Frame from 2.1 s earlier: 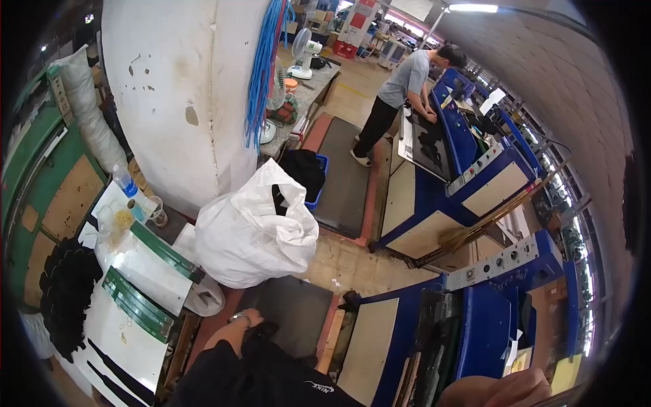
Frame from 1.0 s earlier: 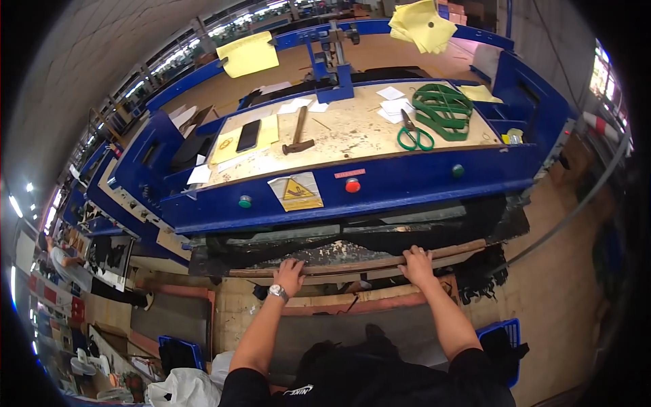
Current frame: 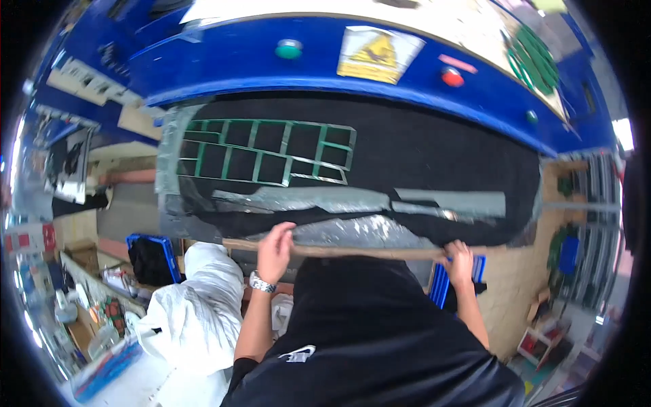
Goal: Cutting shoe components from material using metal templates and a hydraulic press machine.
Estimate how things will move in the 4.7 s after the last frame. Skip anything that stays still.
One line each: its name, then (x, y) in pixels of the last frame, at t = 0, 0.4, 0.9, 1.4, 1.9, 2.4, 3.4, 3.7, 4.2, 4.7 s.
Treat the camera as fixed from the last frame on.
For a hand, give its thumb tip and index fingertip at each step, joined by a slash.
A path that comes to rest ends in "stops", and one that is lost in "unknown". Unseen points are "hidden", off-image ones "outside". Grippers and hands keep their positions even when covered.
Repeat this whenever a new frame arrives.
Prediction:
sliding press tray with wooden handle: (351, 183) (324, 190) (324, 190) (324, 190) (291, 189) (309, 194) (299, 181) (303, 187) (321, 184) (302, 196)
left hand: (291, 234)/(295, 226) (233, 228)/(201, 215) (177, 272)/(169, 254) (283, 254)/(282, 248) (259, 248)/(253, 236) (270, 246)/(268, 238) (272, 211)/(266, 199) (271, 211)/(268, 199) (272, 205)/(268, 194) (269, 236)/(266, 229)
right hand: (442, 261)/(448, 249) (419, 245)/(426, 228) (349, 256)/(339, 238) (359, 258)/(358, 241) (348, 255)/(352, 241) (340, 255)/(346, 246) (286, 154)/(297, 164) (325, 222)/(337, 215) (339, 219)/(345, 210) (329, 239)/(338, 226)

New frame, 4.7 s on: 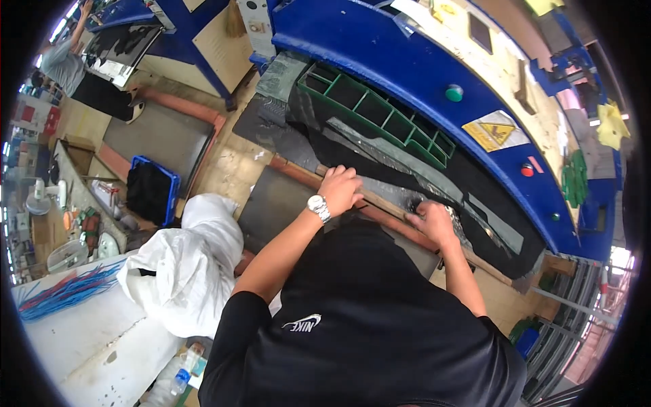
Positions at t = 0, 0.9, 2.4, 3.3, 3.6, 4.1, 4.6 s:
green metal cutting die: (368, 110) (369, 139) (367, 191) stops
green metal cutting die: (392, 110) (392, 110) (392, 110) (392, 110) (375, 111) (403, 103) (421, 112)
long black cut fabric piece: hidden hidden (322, 138) (262, 139) (268, 129) stops
left hand: (357, 192)/(357, 184) (285, 98)/(287, 107) (307, 125)/(303, 112) (231, 192)/(228, 192) (242, 172)/(238, 168) (324, 93)/(313, 86) (351, 92)/(345, 91)
right hand: (410, 212)/(419, 203) (403, 187)/(414, 188) (342, 150)/(332, 112) (303, 58)/(300, 47) (391, 143)/(397, 106) (425, 140)/(428, 108) (431, 143)/(435, 107)

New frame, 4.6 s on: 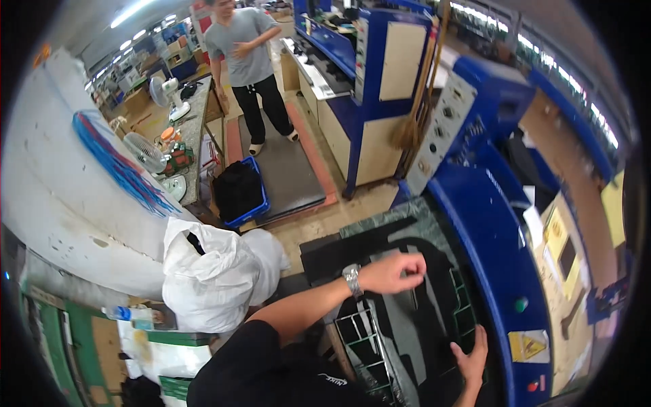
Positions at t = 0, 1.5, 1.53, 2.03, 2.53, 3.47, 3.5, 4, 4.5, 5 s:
green metal cutting die: (465, 321) (456, 305) (456, 305) (456, 305) (456, 305) hidden hidden hidden hidden hidden
long black cut fabric piece: (351, 247) (351, 247) (351, 247) (351, 247) (348, 240) (304, 326) (300, 333) outside outside outside
long black cut fabric piece: (437, 295) (353, 251) (351, 250) (359, 256) (352, 238) (317, 300) (311, 309) (218, 402) outside outside
left hand: (421, 280)/(418, 275) (290, 270)/(292, 268) (289, 270)/(290, 268) (288, 290)/(289, 288) (300, 252)/(300, 245) (322, 357)/(323, 342) (316, 364)/(316, 348) outside outside outside
right hand: (452, 349)/(478, 323) (414, 215)/(418, 213) (413, 214)/(416, 212) (418, 223)/(424, 220) (410, 194)/(418, 195) (273, 227)/(272, 202) (281, 216)/(278, 191) (138, 350)/(142, 346) outside outside

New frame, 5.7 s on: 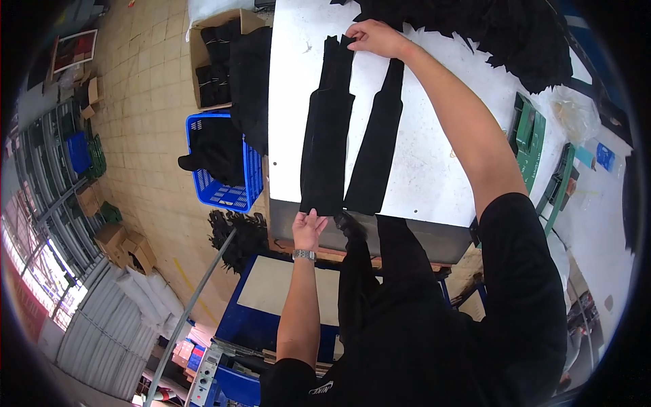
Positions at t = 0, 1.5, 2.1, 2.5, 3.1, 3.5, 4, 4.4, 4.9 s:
sliding press tray with wooden handle: (416, 382) (416, 382) (416, 382) (416, 382) (416, 382) (367, 372) (364, 377) (362, 371) (379, 369)
long black cut fabric piece: (331, 132) (416, 145) (414, 151) (381, 135) (384, 147) (384, 147) hidden hidden hidden
left hand: (314, 209)/(312, 213) (374, 221)/(368, 227) (377, 234)/(380, 232) (351, 217)/(351, 221) (309, 223)/(312, 219) (285, 192)/(288, 185) (460, 278)/(456, 273) (428, 354)/(427, 350) (428, 370)/(426, 368)
right hand: (350, 43)/(348, 34) (445, 69)/(449, 65) (454, 63)/(456, 61) (405, 43)/(409, 37) (385, 315)/(390, 316) (369, 355)/(367, 356) (351, 355)/(346, 358) (349, 354)/(344, 357) (366, 375)/(360, 381)

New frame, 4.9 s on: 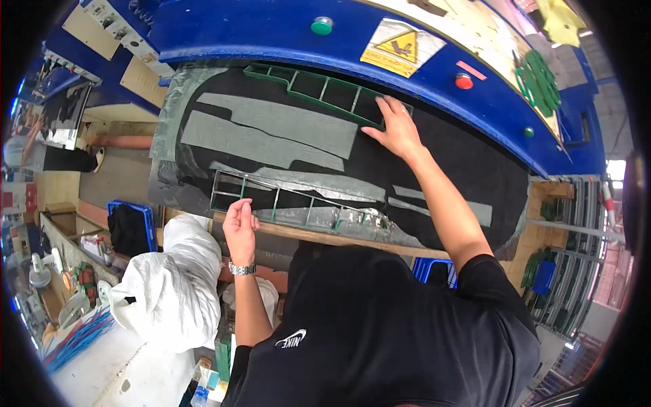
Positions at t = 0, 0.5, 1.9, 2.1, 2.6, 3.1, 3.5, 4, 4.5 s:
green metal cutting die: (331, 94) (382, 140) (484, 200) (487, 215) (482, 220) (420, 164) (413, 172) (410, 176) (411, 178)
left hand: (247, 204)/(251, 201) (293, 167)/(296, 165) (372, 192)/(372, 188) (356, 195)/(356, 190) (364, 206)/(370, 202) (349, 177)/(347, 151) (344, 186)/(342, 144) (334, 185)/(336, 136) (331, 183)/(336, 146)
right hand: (367, 130)/(378, 100) (419, 178)/(428, 141) (492, 187)/(499, 191) (498, 194)/(497, 201) (488, 246)/(485, 210) (442, 186)/(418, 164) (429, 191)/(415, 167) (462, 201)/(472, 190) (461, 208)/(471, 196)

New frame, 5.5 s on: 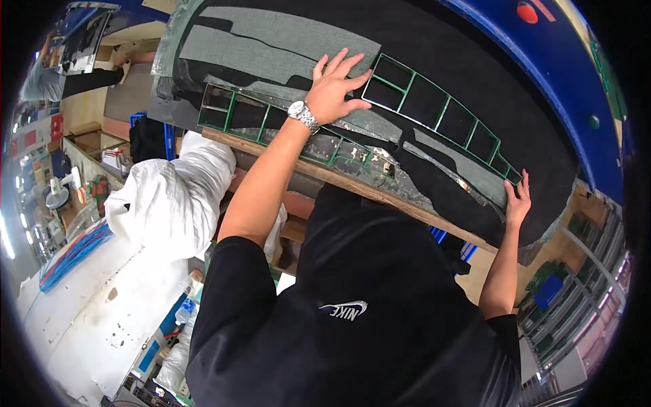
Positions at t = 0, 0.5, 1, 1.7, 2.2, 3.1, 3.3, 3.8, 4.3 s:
green metal cutting die: (290, 132) (290, 132) (290, 132) (299, 139) (307, 131) (473, 101) (482, 104) (459, 99) (448, 96)
green metal cutting die: (442, 114) (443, 121) (446, 125) (452, 123) stops
left hand: (367, 108)/(371, 76) (353, 104)/(353, 80) (343, 99)/(340, 81) (289, 155)/(307, 119) (301, 158)/(317, 115) (472, 97)/(464, 105) (406, 76)/(403, 73) (369, 49)/(368, 43) (363, 51)/(359, 44)
right hand: (508, 182)/(516, 175) (500, 181)/(510, 173) (497, 183)/(507, 173) (478, 181)/(485, 170) (437, 189)/(443, 177) (504, 151)/(527, 111) (510, 154)/(531, 117) (493, 140)/(504, 100) (510, 137)/(522, 119)

